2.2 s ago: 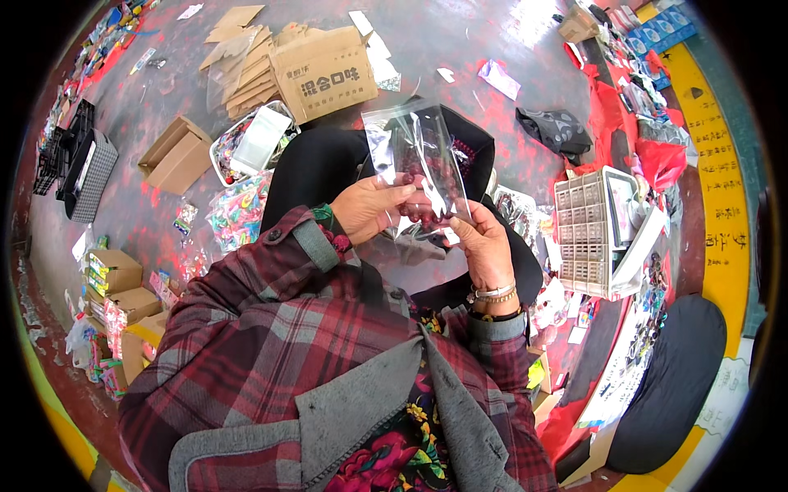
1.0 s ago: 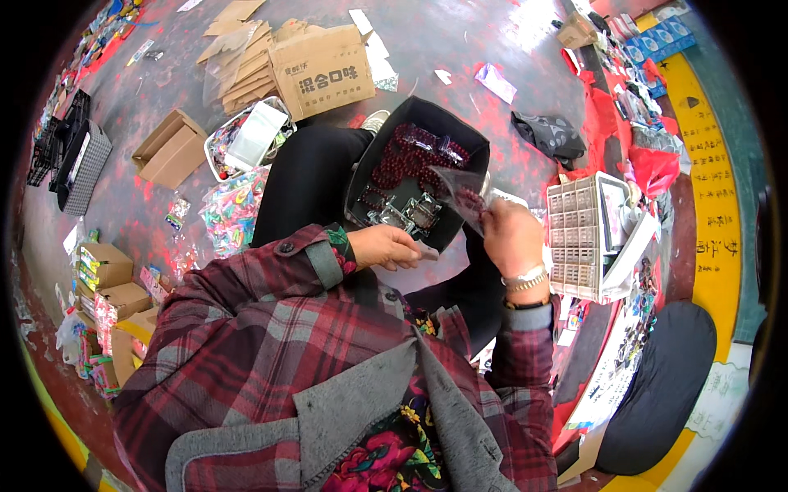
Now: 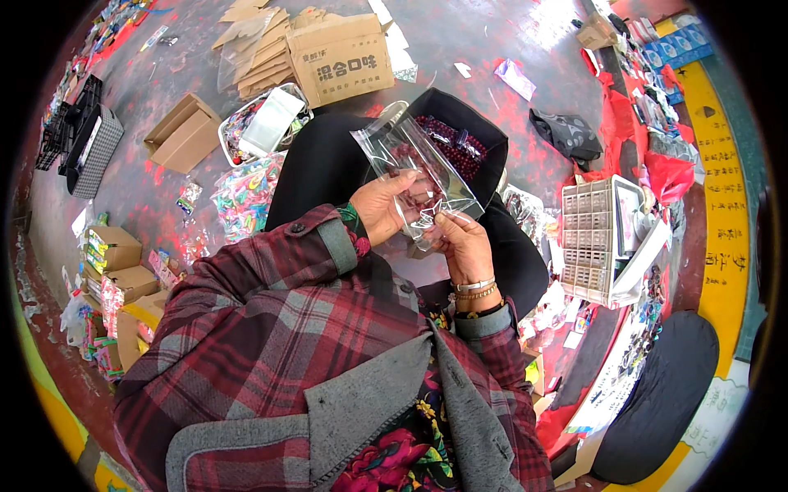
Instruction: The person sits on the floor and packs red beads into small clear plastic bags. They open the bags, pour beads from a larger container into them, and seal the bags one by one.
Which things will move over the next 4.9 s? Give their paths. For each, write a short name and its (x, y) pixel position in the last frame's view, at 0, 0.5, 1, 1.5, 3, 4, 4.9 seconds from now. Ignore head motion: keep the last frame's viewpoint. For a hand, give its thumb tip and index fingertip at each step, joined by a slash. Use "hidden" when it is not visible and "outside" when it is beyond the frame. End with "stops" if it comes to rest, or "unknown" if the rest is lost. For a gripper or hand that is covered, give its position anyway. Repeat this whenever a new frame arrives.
clear plastic bag with red bead bracelet: (416, 181) (415, 174) (435, 182) (449, 202) (454, 180) (443, 207) (443, 174)
left hand: (408, 172)/(425, 171) (403, 163)/(426, 159) (423, 182)/(440, 178) (433, 209)/(457, 207) (431, 166)/(445, 167) (446, 208)/(461, 196) (409, 154)/(424, 155)
right hand: (440, 216)/(435, 216) (431, 222)/(424, 226) (489, 202)/(490, 181) (493, 189)/(476, 185) (514, 196)/(524, 184) (460, 207)/(466, 203) (555, 199)/(551, 196)

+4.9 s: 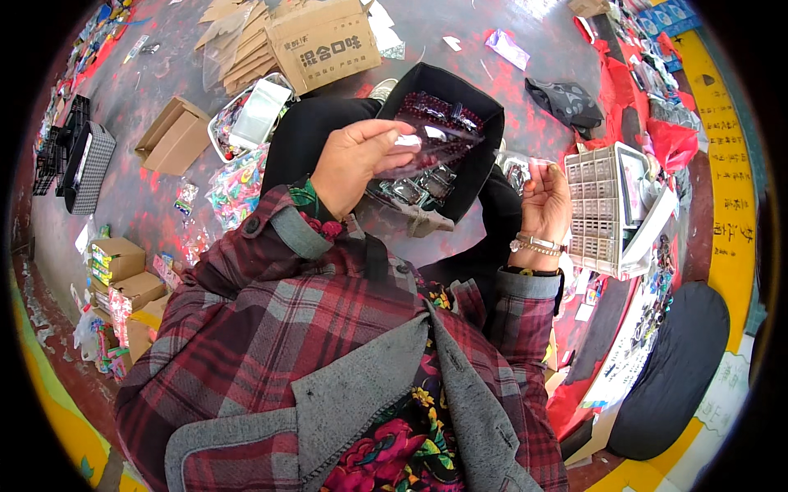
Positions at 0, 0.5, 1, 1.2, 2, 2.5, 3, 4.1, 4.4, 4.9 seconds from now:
clear plastic bag with red bead bracelet: (431, 148) (425, 129) (419, 118) (422, 124) (428, 136) (437, 157) (432, 172) (440, 189) (445, 185) (443, 179)
left hand: (392, 130)/(410, 130) (378, 110)/(397, 108) (368, 107)/(389, 103) (371, 109)/(392, 104) (374, 117)/(396, 112) (392, 136)/(413, 134) (391, 136)/(409, 125) (393, 154)/(415, 150) (392, 152)/(406, 150) (404, 163)/(408, 148)
right hand: (556, 167)/(551, 164) (435, 165)/(432, 164) (390, 182)/(390, 178) (376, 206)/(379, 204) (386, 233)/(384, 234) (472, 176)/(473, 141) (478, 174)/(474, 169) (493, 188)/(488, 173) (504, 187)/(490, 187) (501, 186)/(484, 190)

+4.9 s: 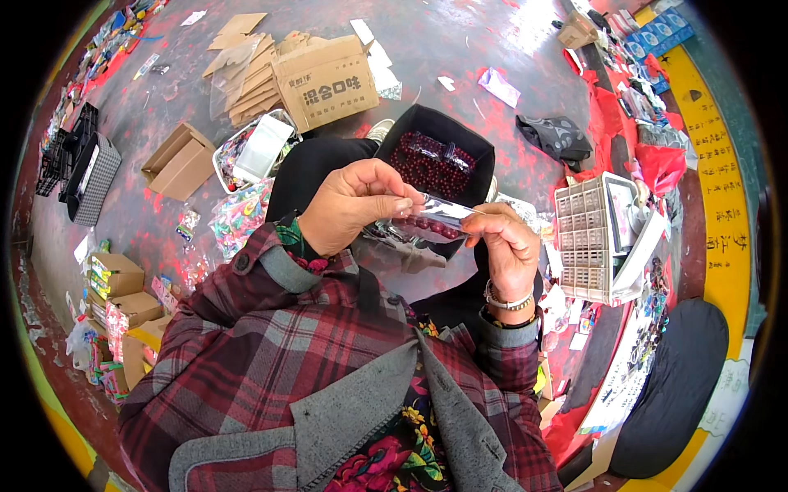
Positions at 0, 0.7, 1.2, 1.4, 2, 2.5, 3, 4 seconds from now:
clear plastic bag with red bead bracelet: (433, 218) (430, 228) (419, 215) (426, 227) (425, 236) (423, 227) (430, 246) (430, 234)
left hand: (398, 203)/(402, 190) (413, 218)/(428, 198) (418, 227)/(424, 196) (419, 230)/(422, 220) (406, 206)/(412, 225) (398, 203)/(411, 185) (424, 241)/(421, 230) (410, 223)/(436, 214)
right hand: (486, 223)/(470, 226) (437, 239)/(441, 217) (438, 231)/(439, 229) (435, 234)/(437, 231) (464, 242)/(466, 239) (473, 237)/(470, 236) (447, 243)/(451, 240) (497, 215)/(479, 224)

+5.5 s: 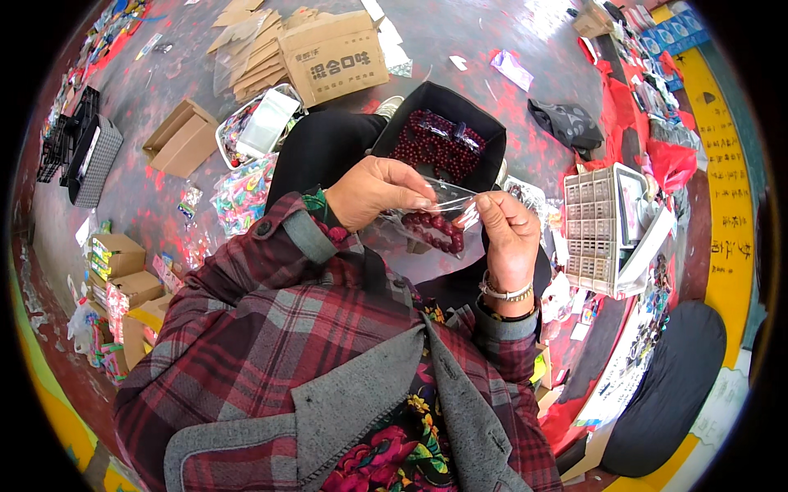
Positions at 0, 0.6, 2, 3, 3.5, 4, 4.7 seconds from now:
clear plastic bag with red bead bracelet: (433, 216) (429, 166) (450, 200) (420, 172) (438, 197) stops
left hand: (422, 198)/(431, 197) (387, 132)/(416, 138) (399, 178)/(412, 187) (404, 175)/(420, 167) (415, 198)/(420, 197) (405, 200)/(411, 200) (416, 196)/(418, 197)
right hand: (483, 199)/(470, 206) (497, 198)/(468, 175) (486, 209)/(490, 213) (487, 199)/(456, 189) (457, 199)/(450, 193) (452, 200)/(442, 188) (451, 201)/(440, 189)

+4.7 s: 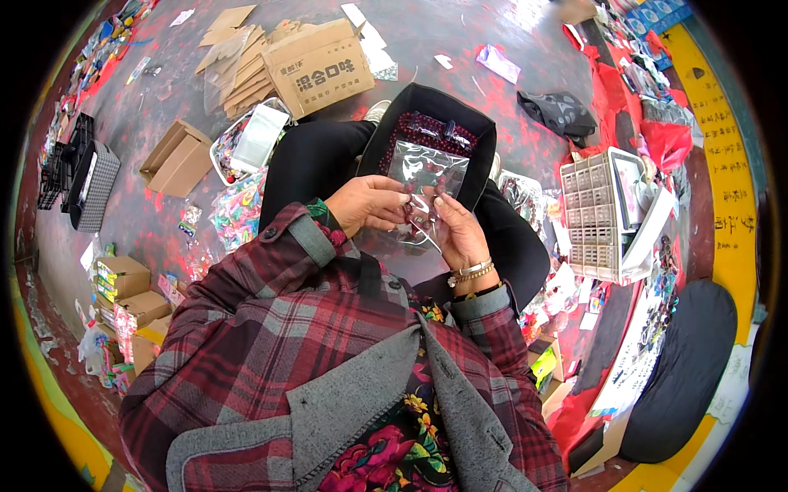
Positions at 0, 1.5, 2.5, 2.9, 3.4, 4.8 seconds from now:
clear plastic bag with red bead bracelet: (425, 192) (569, 246) hidden hidden hidden hidden
left hand: (403, 198)/(406, 198) (387, 170)/(395, 180) (392, 186)/(396, 196) (378, 169)/(382, 181) (284, 111)/(296, 126) (264, 167)/(254, 172)
right hand: (439, 200)/(428, 189) (562, 255)/(562, 252) (537, 254)/(541, 266) (550, 221)/(553, 216) (424, 223)/(420, 221) (411, 247)/(409, 247)

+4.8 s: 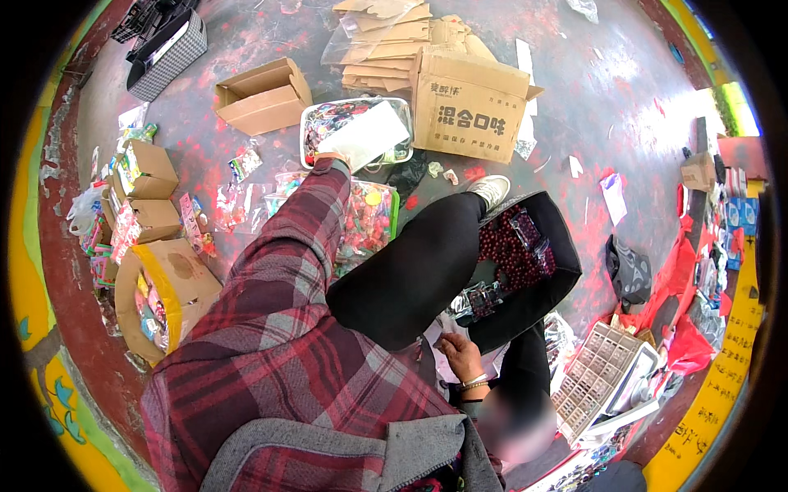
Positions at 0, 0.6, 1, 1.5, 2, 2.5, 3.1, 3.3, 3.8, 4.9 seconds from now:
empty clear plastic bag: hidden hidden hidden hidden (467, 253) (519, 348) (505, 337) (506, 333) (499, 333) (531, 307)
left hand: (351, 159)/(337, 155) (340, 151)/(331, 150) (326, 136)/(323, 133) (329, 110)/(325, 112) (436, 245)/(435, 240) (488, 344)/(491, 332) (481, 308)/(492, 289) (481, 306)/(488, 297) (474, 299)/(477, 294) (498, 319)/(512, 293)
right hand: (443, 342)/(441, 338) (441, 343)/(441, 339) (443, 343)/(443, 339) (444, 340)/(443, 335) (493, 342)/(484, 315) (512, 370)/(507, 360) (524, 371)/(521, 362) (523, 369)/(520, 360) (521, 366)/(519, 358) (527, 343)/(528, 337)

